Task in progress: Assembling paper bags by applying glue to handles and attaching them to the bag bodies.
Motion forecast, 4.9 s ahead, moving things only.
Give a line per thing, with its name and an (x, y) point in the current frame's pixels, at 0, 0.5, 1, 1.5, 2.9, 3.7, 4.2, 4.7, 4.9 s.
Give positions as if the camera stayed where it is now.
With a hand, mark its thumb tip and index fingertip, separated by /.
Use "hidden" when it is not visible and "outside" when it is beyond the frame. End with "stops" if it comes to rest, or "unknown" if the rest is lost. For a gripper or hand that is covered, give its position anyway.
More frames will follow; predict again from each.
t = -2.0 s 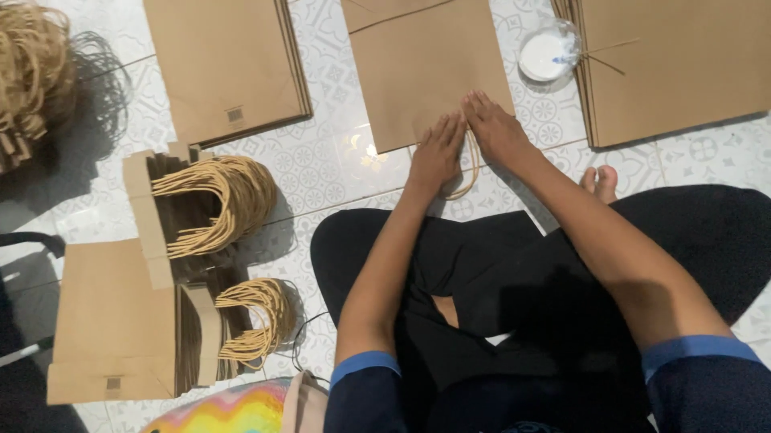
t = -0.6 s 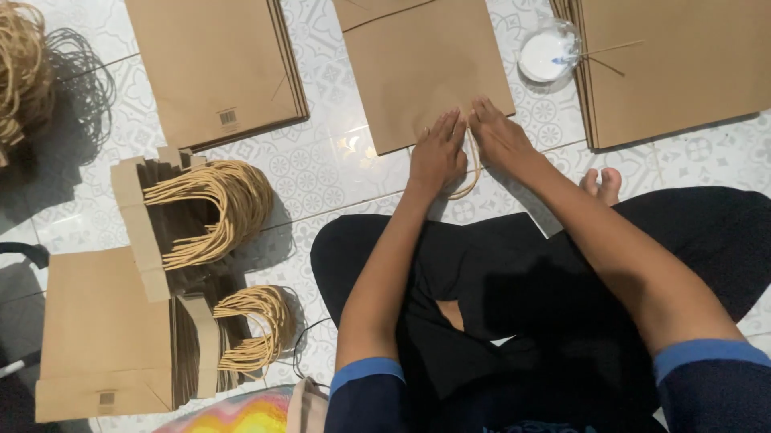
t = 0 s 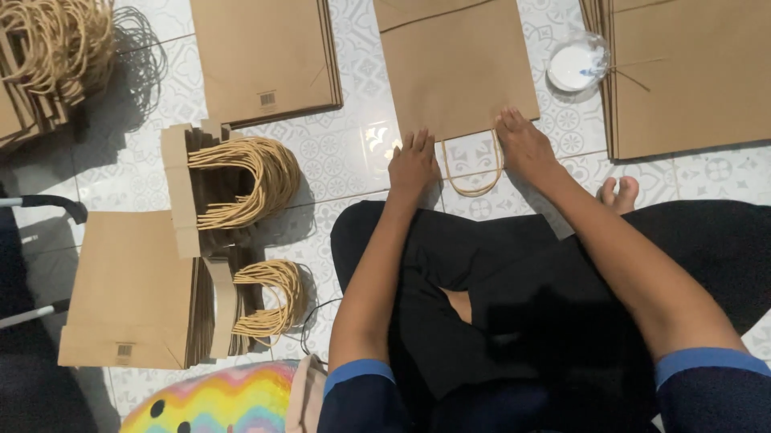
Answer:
brown paper bag with handles: (455, 51) (454, 64) (454, 69) (438, 18) (436, 82) (230, 30) (253, 55) (258, 55) (264, 54)
left hand: (433, 159)/(432, 135) (414, 136)/(403, 121) (399, 125)/(396, 114) (418, 117)/(401, 100) (359, 105)/(349, 80) (296, 128)/(291, 133) (312, 120)/(300, 132) (300, 108)/(296, 123) (307, 109)/(283, 125)
right hand: (503, 139)/(498, 116) (518, 121)/(535, 104) (520, 105)/(529, 88) (505, 114)/(494, 64) (510, 108)/(516, 54) (267, 21)/outside (307, 95)/(302, 42) (314, 119)/(312, 82) (314, 124)/(318, 83)

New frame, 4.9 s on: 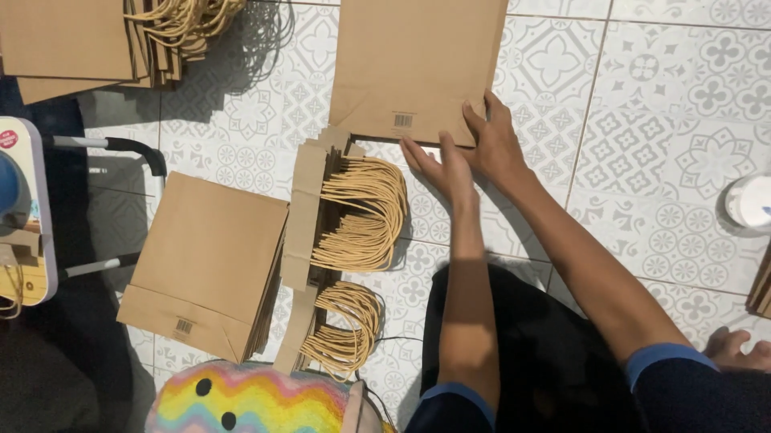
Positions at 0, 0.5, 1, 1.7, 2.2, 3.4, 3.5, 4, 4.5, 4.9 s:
flat brown paper bag without handles: outside outside outside outside outside outside outside outside (622, 108) (588, 119)
left hand: (447, 135)/(406, 138) (453, 128)/(426, 122) (457, 126)/(403, 132) (453, 138)/(410, 144) (621, 230)/(609, 213) outside outside outside (557, 187)/(529, 147) (557, 206)/(541, 167)
right hand: (443, 148)/(463, 102) (451, 133)/(463, 108) (452, 145)/(464, 109) (497, 210)/(504, 168) (604, 297)/(605, 285) outside outside outside (713, 206)/(769, 182) (639, 213)/(673, 188)

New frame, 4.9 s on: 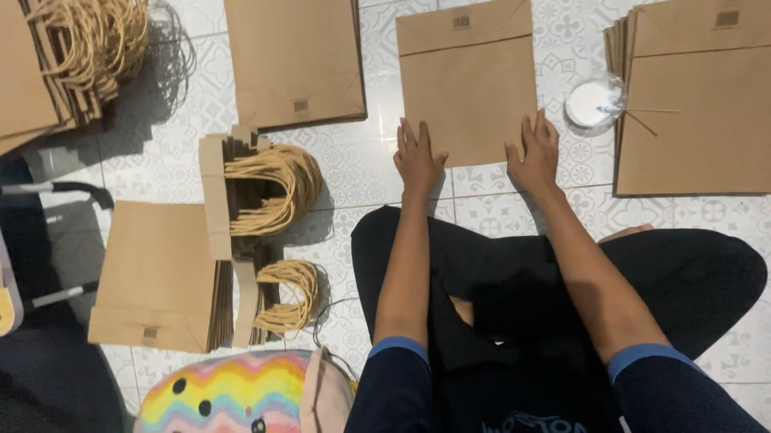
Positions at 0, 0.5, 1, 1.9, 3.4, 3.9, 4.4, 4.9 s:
flat brown paper bag without handles: (467, 84) (474, 75) (459, 69) stops
twisted paper handle with cardboard strip: hidden hidden hidden (190, 180) (465, 72) (470, 60) (466, 48) (475, 39)
twisted paper handle with cardboard strip: hidden hidden hidden hidden (464, 78) (469, 52) stops
left hand: (446, 154)/(424, 124) (353, 174)/(341, 162) (205, 213)/(183, 203) (203, 206)/(183, 193) (460, 131)/(445, 116) (450, 156)/(444, 126) (455, 141)/(451, 115) (459, 133)/(448, 111)
right hand: (505, 142)/(524, 116) (458, 149)/(458, 147) (235, 179)/(229, 166) (234, 172)/(231, 168) (487, 127)/(496, 100) (494, 132)/(501, 114) (487, 106)/(498, 104) (512, 92)/(512, 93)

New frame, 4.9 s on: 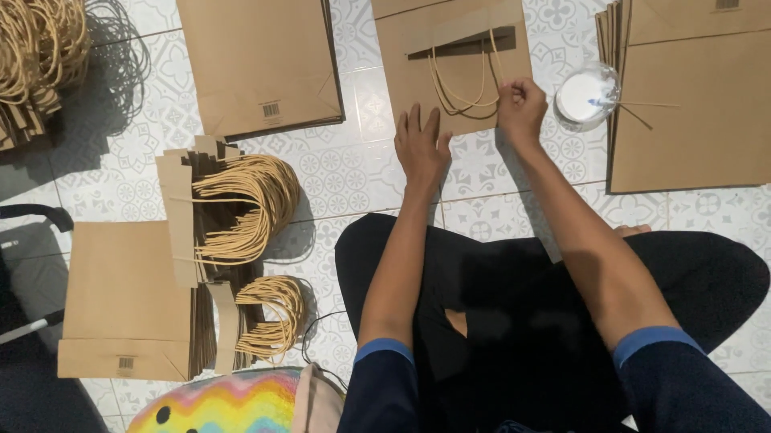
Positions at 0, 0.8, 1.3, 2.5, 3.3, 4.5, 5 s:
twisted paper handle with cardboard strip: (464, 31) (466, 141) (505, 125) (508, 112) stops
wooden glue brush stick: (636, 103) (635, 109) (641, 98) (627, 96) (694, 76) (576, 100) (573, 104)
left hand: (450, 134)/(437, 110) (448, 142)/(459, 120) (471, 129)/(490, 109) (444, 120)/(482, 95) (444, 120)/(480, 95) (446, 122)/(482, 97) (457, 122)/(477, 97)
right hand: (505, 86)/(505, 87) (651, 109)/(685, 106) (651, 96)/(658, 90) (626, 97)/(630, 94) (708, 68)/(726, 66) (586, 92)/(600, 89) (573, 103)/(588, 97)

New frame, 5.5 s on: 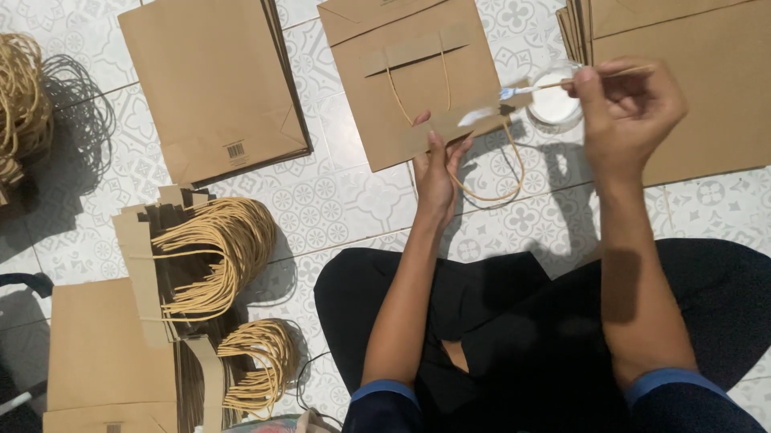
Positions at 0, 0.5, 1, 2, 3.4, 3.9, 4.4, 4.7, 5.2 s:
wooden glue brush stick: (576, 79) (495, 121) (504, 113) (513, 107) (512, 108) (518, 105) (568, 88) (507, 117) (538, 99)
left hand: (431, 131)/(427, 112) (396, 138)/(431, 110) (396, 137)/(433, 107) (404, 139)/(437, 106) stops
right hand: (580, 64)/(599, 68) (490, 114)/(503, 116) (512, 103)/(528, 103) (520, 97)/(535, 90) (520, 103)/(536, 93) (530, 97)/(548, 91) (574, 76)/(597, 73) (510, 113)/(527, 106) (550, 88)/(568, 83)

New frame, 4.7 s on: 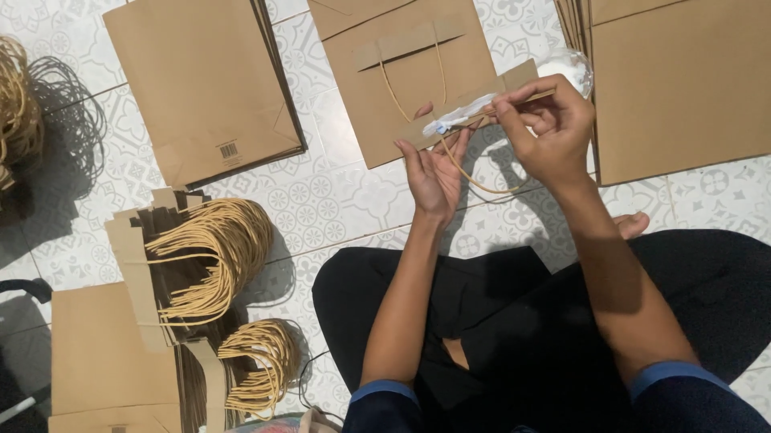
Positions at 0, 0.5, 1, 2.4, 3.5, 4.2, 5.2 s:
wooden glue brush stick: (499, 109) (531, 90) (566, 70) (576, 76) (597, 59) (591, 61) (589, 64)
right hand: (502, 106)/(519, 98) (543, 79)/(561, 73) (576, 61)/(600, 54) (576, 76)/(581, 71) (609, 49)/(637, 37) (603, 53)/(632, 38) (593, 54)/(619, 46)

